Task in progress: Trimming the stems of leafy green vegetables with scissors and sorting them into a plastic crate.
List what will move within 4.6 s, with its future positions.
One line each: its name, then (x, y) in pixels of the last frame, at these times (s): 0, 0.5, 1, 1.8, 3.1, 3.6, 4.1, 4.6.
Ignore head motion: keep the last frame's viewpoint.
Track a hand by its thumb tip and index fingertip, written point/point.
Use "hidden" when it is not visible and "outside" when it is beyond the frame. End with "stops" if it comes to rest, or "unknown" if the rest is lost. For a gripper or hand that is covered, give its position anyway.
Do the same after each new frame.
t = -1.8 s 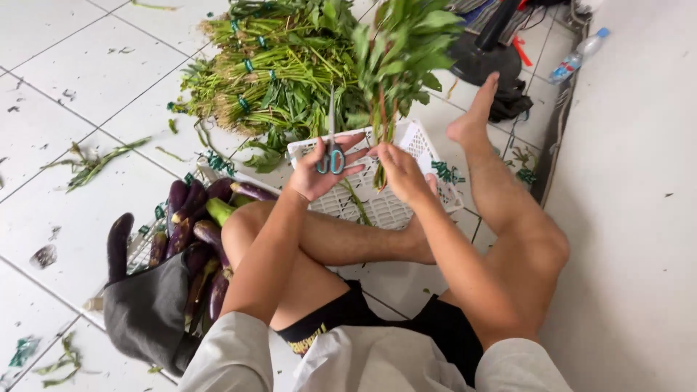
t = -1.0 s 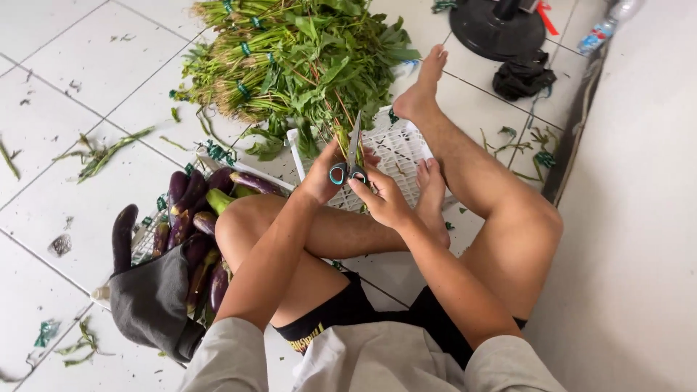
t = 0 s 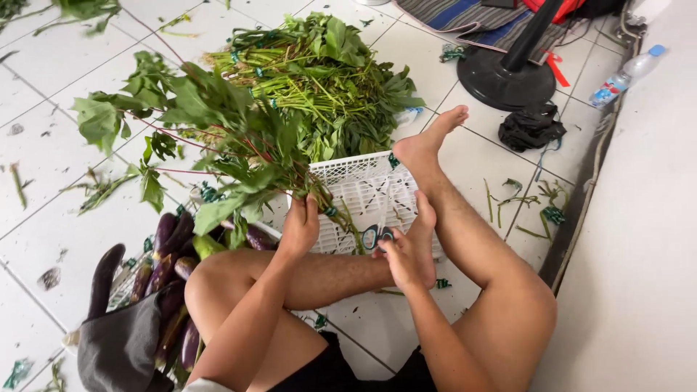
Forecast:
scissors with teal and black handles: (381, 228) (371, 227) (378, 232) (364, 242) (358, 252) (345, 250) (373, 242) (373, 242)
bunch of red-stemmed leafy greens: (245, 147) (263, 141) (322, 143) (322, 144) (320, 145) (303, 167) (326, 139) (361, 138)
green printed tie: (330, 210) (311, 229) hidden hidden hidden hidden hidden hidden
left hand: (308, 199)/(308, 190) (293, 199)/(287, 188) (337, 214)/(322, 207) (325, 205)/(324, 212) (341, 212)/(326, 209) (321, 219)/(308, 217) (330, 200)/(316, 192) (334, 196)/(330, 180)
right hand: (379, 241)/(377, 233) (372, 240)/(372, 223) (366, 242)/(371, 228) (358, 253)/(357, 244) (356, 257)/(352, 249) (347, 247)/(345, 243) (459, 166)/(462, 162) (482, 107)/(487, 102)

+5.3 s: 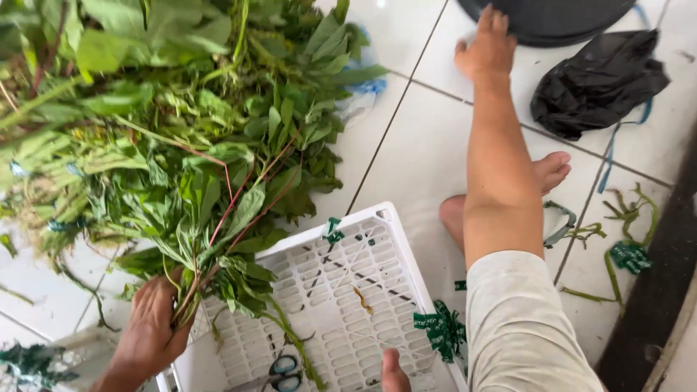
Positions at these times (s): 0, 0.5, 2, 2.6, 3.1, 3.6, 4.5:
bunch of red-stemmed leafy greens: (223, 212) (223, 212) hidden (76, 372) outside outside outside
left hand: (187, 315)/(178, 273) (185, 307)/(177, 269) (208, 254)/(193, 233) (73, 387)/(96, 374) outside outside outside
right hand: (464, 44)/(492, 7) (470, 33)/(491, 16) (472, 150)/(466, 170) (277, 339)/(292, 326) (248, 354)/(273, 343) outside/(164, 363) outside

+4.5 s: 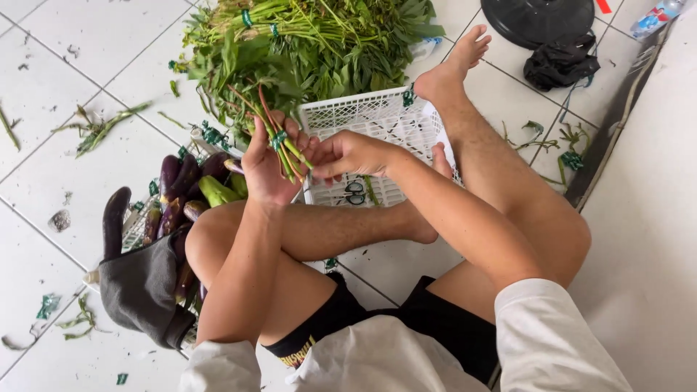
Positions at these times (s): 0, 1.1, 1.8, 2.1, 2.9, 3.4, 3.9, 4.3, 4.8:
scissors with teal and black handles: (346, 194) (346, 194) (346, 194) (342, 187) (341, 122) (313, 139) (330, 204) (326, 209) (328, 214)
bunch of red-stemmed leafy greens: (253, 87) (245, 80) (216, 56) (197, 56) (213, 51) (222, 70) (243, 92) (250, 80) (253, 84)
green printed tie: (278, 139) (285, 149) (291, 135) (285, 142) (272, 163) (265, 176) (273, 204) stops
left hand: (251, 118)/(274, 125) (264, 127)/(281, 128) (267, 103)/(278, 93) (263, 112)/(274, 108) (223, 113)/(263, 114) (239, 148)/(263, 132) (249, 174)/(274, 157) (251, 170)/(276, 165) (256, 173)/(278, 167)
right hand: (315, 177)/(310, 170) (514, 50)/(523, 58) (403, 149)/(396, 145) (356, 189)/(343, 176) (349, 137)/(349, 124) (336, 166)/(325, 138) (349, 216)/(336, 196) (350, 226)/(335, 207) (348, 226)/(338, 216)

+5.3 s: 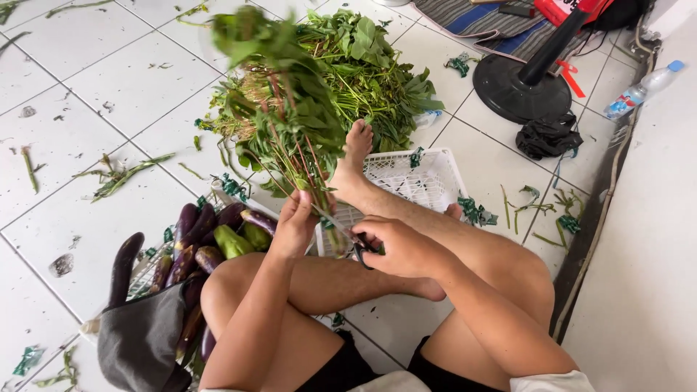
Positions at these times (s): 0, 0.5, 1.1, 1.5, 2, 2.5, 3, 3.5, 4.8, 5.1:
scissors with teal and black handles: (352, 238) (403, 217) (439, 211) (458, 182) (467, 151) (454, 175) (469, 161) (462, 164) (426, 185) (422, 185)
bunch of red-stemmed leafy greens: (286, 125) (251, 141) (297, 87) (332, 71) (339, 86) (317, 98) (341, 95) (338, 99) (320, 119) (330, 122)
green printed tie: (327, 221) (352, 188) (403, 160) (416, 145) (413, 167) (402, 178) (410, 172) (425, 169) (389, 178) (392, 179)
left hand: (303, 191)/(321, 186) (322, 170)/(332, 154) (368, 132)/(383, 119) (388, 109)/(402, 95) (387, 136)/(403, 130) (375, 153)/(388, 157) (381, 143)/(395, 144) (395, 141)/(407, 134) (364, 151)/(378, 149) (367, 153)/(381, 154)
right hand: (366, 255)/(354, 235) (405, 245)/(404, 211) (430, 239)/(438, 204) (449, 235)/(455, 206) (440, 236)/(449, 209) (436, 251)/(441, 224) (438, 239)/(443, 212) (457, 241)/(452, 210) (438, 251)/(435, 222) (442, 247)/(438, 221)

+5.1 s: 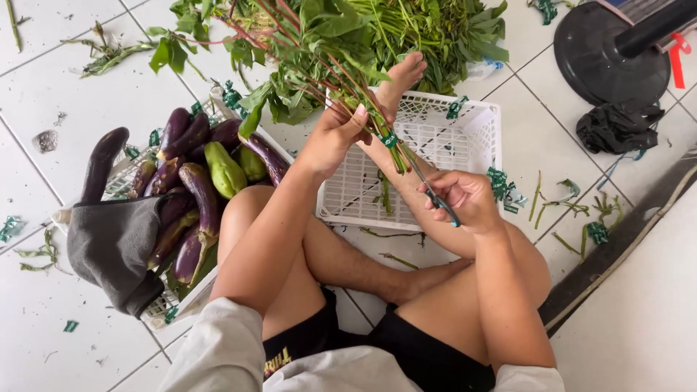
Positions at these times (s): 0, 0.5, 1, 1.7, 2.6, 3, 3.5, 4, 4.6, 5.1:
scissors with teal and black handles: (427, 188) (426, 189) (428, 198) (431, 207) (427, 209) (470, 200) (464, 184) (464, 180) (395, 213) (551, 126)
bunch of red-stemmed leafy greens: (321, 60) (318, 67) (314, 64) (321, 75) (341, 77) (348, 81) (374, 94) (379, 92) (334, 87) (315, 72)
green printed tie: (390, 139) (389, 139) (389, 142) (392, 147) (403, 156) (406, 161) (414, 180) (413, 182) hidden hidden
left hand: (364, 106)/(381, 106) (363, 105)/(378, 110) (363, 111)/(376, 115) (362, 115)/(378, 122) (373, 119)/(389, 127) (386, 130)/(399, 128) (407, 145)/(409, 161) (401, 148)/(414, 156) (383, 143)/(398, 132) (354, 127)/(365, 126)
right hand: (435, 217)/(436, 187) (436, 217)/(435, 189) (428, 221)/(432, 192) (431, 235)/(436, 201) (419, 231)/(433, 208) (438, 201)/(479, 167) (427, 178)/(459, 185) (424, 176)/(456, 183) (384, 209)/(392, 198) (551, 135)/(554, 128)

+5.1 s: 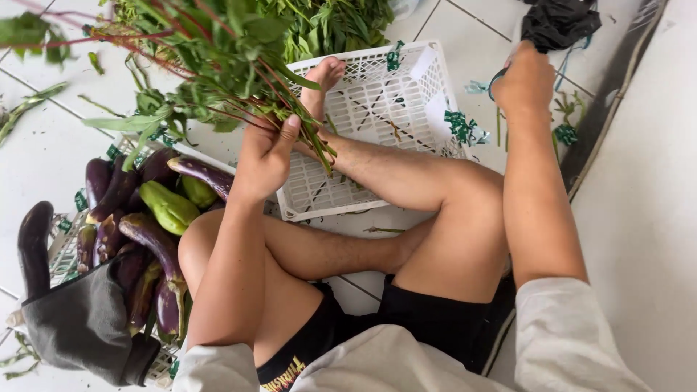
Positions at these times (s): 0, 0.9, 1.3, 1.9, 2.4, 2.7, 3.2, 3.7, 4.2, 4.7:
scissors with teal and black handles: (505, 71) (523, 94) (508, 120) (495, 123) (490, 120) (503, 121) (443, 114) (482, 69) (522, 83) (366, 107)
bunch of red-stemmed leafy greens: (234, 71) (273, 85) (280, 99) (285, 99) (277, 104) (287, 100) (344, 92) (473, 56) (466, 85) (450, 82)
green printed tie: hidden hidden (486, 125) (477, 148) hidden hidden hidden hidden hidden hidden
left hand: (292, 120)/(305, 117) (311, 148)/(321, 148) (316, 146)/(323, 146) (318, 152)/(319, 160) (313, 153)/(319, 158) (313, 154)/(324, 160) (340, 171)/(334, 164) (342, 154)/(322, 122) (297, 161)/(282, 135) (280, 159)/(259, 146)
right hand: (507, 80)/(508, 72) (501, 98)/(512, 103) (491, 120)/(493, 120) (475, 139)/(486, 132) (475, 135)/(482, 133) (479, 130)/(493, 126) (420, 134)/(429, 115) (457, 54)/(478, 52) (526, 66)/(523, 70) (344, 111)/(365, 111)

